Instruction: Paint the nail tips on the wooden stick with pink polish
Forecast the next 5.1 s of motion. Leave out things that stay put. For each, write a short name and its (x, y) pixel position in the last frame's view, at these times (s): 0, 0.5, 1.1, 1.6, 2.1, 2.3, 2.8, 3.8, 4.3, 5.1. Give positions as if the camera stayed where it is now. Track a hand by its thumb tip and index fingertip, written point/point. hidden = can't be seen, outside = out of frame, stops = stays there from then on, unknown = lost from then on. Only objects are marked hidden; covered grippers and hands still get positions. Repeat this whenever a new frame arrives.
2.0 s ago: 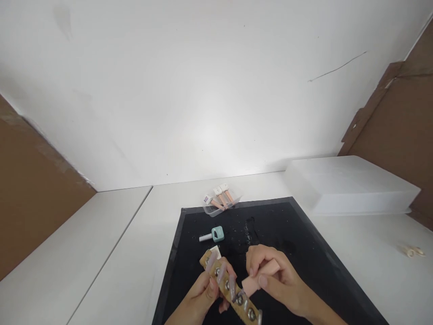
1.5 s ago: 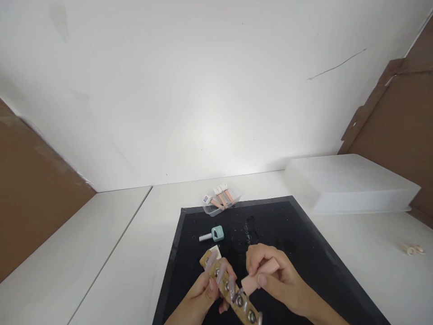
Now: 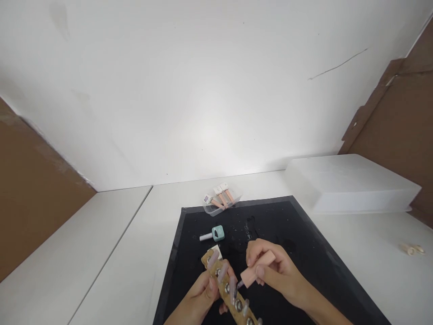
wooden stick with nail tips: (230, 290) (230, 290) (231, 292) (220, 288) (216, 290) (219, 291) (221, 290) (237, 290) (241, 292) (241, 289)
pink nail polish brush cap: (256, 270) (258, 271) (257, 261) (259, 249) (254, 269) (251, 278) (249, 277) (260, 251) (258, 263) (258, 249)
left hand: (214, 277)/(234, 285) (215, 279)/(235, 288) (216, 282)/(236, 291) (211, 265)/(231, 285) (214, 262)/(227, 296) (215, 265)/(229, 292) (216, 266)/(230, 289) (223, 278)/(241, 280) (228, 289)/(244, 278) (229, 288)/(245, 277)
right hand: (255, 266)/(251, 270) (257, 267)/(252, 271) (256, 255)/(252, 260) (261, 243)/(256, 249) (257, 274)/(246, 269) (255, 286)/(244, 278) (253, 285)/(240, 277) (263, 247)/(254, 252) (257, 262)/(250, 267) (256, 243)/(251, 249)

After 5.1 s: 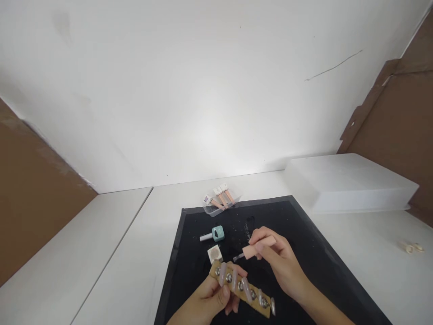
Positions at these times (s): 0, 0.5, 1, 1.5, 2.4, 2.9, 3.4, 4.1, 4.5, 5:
wooden stick with nail tips: (242, 287) (232, 280) (224, 281) (224, 281) (230, 283) (232, 284) (231, 284) (231, 284) (228, 277) (220, 277)
pink nail polish brush cap: (257, 247) (253, 246) (249, 246) (250, 245) (244, 249) (243, 252) (243, 252) (243, 250) (255, 230) (252, 247)
left hand: (230, 286)/(245, 275) (219, 258)/(237, 269) (213, 252)/(231, 276) (213, 251)/(232, 277) (217, 261)/(235, 271) (219, 262)/(238, 269) (220, 262)/(237, 273) (218, 262)/(236, 270) (213, 253)/(231, 253) (216, 245)/(229, 270)
right hand: (255, 241)/(251, 248) (254, 243)/(246, 242) (251, 246)/(244, 245) (255, 240)/(244, 242) (232, 280)/(237, 256) (231, 281)/(237, 260) (231, 281)/(239, 259) (232, 281)/(238, 258) (255, 236)/(251, 235) (252, 242)/(243, 241)

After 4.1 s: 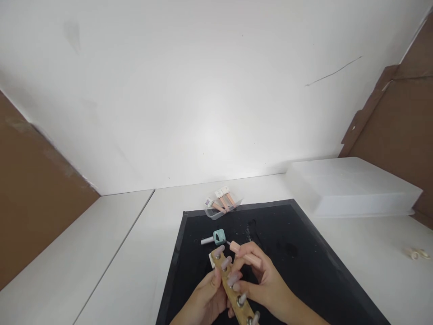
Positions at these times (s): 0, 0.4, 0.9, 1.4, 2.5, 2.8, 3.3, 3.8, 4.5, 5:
wooden stick with nail tips: (233, 288) (230, 282) (221, 281) (221, 283) (229, 283) (230, 283) (229, 283) (232, 275) (236, 276) (234, 281)
pink nail polish brush cap: (244, 254) (257, 234) (253, 251) (251, 258) (252, 257) (252, 255) (253, 252) (255, 248) (255, 249) (253, 241)
left hand: (220, 266)/(237, 274) (215, 256)/(233, 257) (217, 249)/(230, 275) (220, 253)/(230, 276) (219, 256)/(233, 250) (218, 256)/(235, 262) (219, 256)/(235, 270) (222, 261)/(236, 261) (229, 270)/(238, 277) (223, 259)/(239, 260)
right hand: (234, 285)/(240, 262) (256, 240)/(252, 239) (254, 246)/(244, 245) (249, 253)/(245, 260) (250, 255)/(248, 259) (252, 254)/(249, 257) (253, 251)/(251, 253) (257, 243)/(257, 255) (254, 238)/(253, 251) (259, 232)/(247, 234)

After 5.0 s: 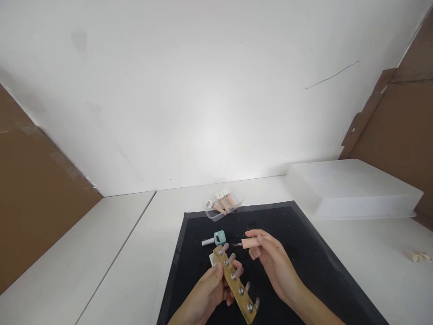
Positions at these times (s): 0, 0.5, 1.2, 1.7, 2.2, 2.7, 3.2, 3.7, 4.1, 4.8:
wooden stick with nail tips: (234, 282) (227, 284) stops
pink nail polish brush cap: (252, 242) (247, 257) stops
left hand: (223, 260)/(239, 261) (220, 253)/(236, 271) (219, 252)/(235, 274) (216, 251)/(237, 276) (219, 251)/(238, 275) (220, 253)/(238, 276) (221, 255)/(238, 274) (221, 258)/(237, 270) (221, 258)/(235, 261) (221, 258)/(235, 260)
right hand: (259, 233)/(247, 235) (245, 255)/(237, 259) (241, 255)/(235, 259) (244, 252)/(238, 259) (247, 255)/(239, 258) (244, 255)/(238, 259) (243, 255)/(238, 266) stops

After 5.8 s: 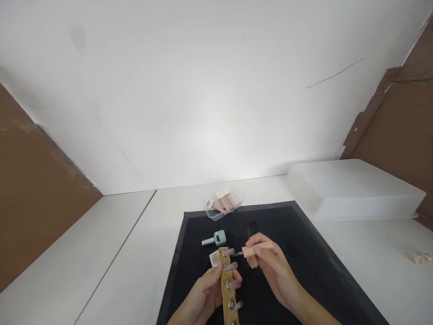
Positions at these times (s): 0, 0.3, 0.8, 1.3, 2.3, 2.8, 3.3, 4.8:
pink nail polish brush cap: (255, 250) (255, 250) (255, 255) (253, 275) (252, 274) (255, 274) (253, 272) (253, 271)
left hand: (224, 256)/(236, 265) (222, 251)/(233, 259) (220, 251)/(232, 253) (221, 251)/(234, 259) (222, 251)/(235, 263) (219, 251)/(233, 259) (221, 250)/(234, 261) (218, 249)/(231, 258)
right hand: (255, 245)/(249, 253) (254, 246)/(248, 257) (257, 247)/(252, 264) (247, 257)/(248, 280) (244, 268)/(245, 282) (251, 274)/(251, 283) (249, 273)/(247, 279) (249, 271)/(249, 277)

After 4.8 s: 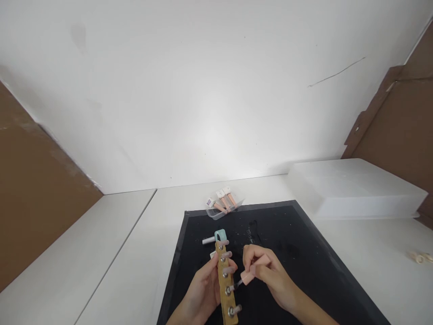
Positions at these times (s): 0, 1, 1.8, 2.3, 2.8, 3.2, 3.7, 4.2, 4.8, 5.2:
wooden stick with nail tips: (227, 280) (227, 279) (227, 278) (227, 278) (229, 279) (230, 273) (227, 270) (224, 266) (226, 271) (227, 269)
pink nail polish brush cap: (254, 270) (253, 273) (253, 273) (252, 273) (253, 272) (258, 251) (262, 239) (266, 260) (262, 257) (259, 267)
left hand: (219, 248)/(232, 257) (219, 248)/(233, 256) (218, 251)/(233, 261) (218, 252)/(232, 261) (219, 251)/(233, 260) (219, 250)/(234, 256) (212, 257)/(230, 257) (213, 261)/(228, 257) (212, 265)/(228, 261) (215, 266)/(230, 260)
right hand: (250, 270)/(250, 276) (245, 271)/(249, 281) (244, 272)/(249, 282) (242, 272)/(249, 281) (244, 270)/(249, 280) (257, 245)/(253, 250) (261, 236)/(254, 242) (257, 251)/(259, 279) (256, 245)/(260, 272) (251, 252)/(258, 282)

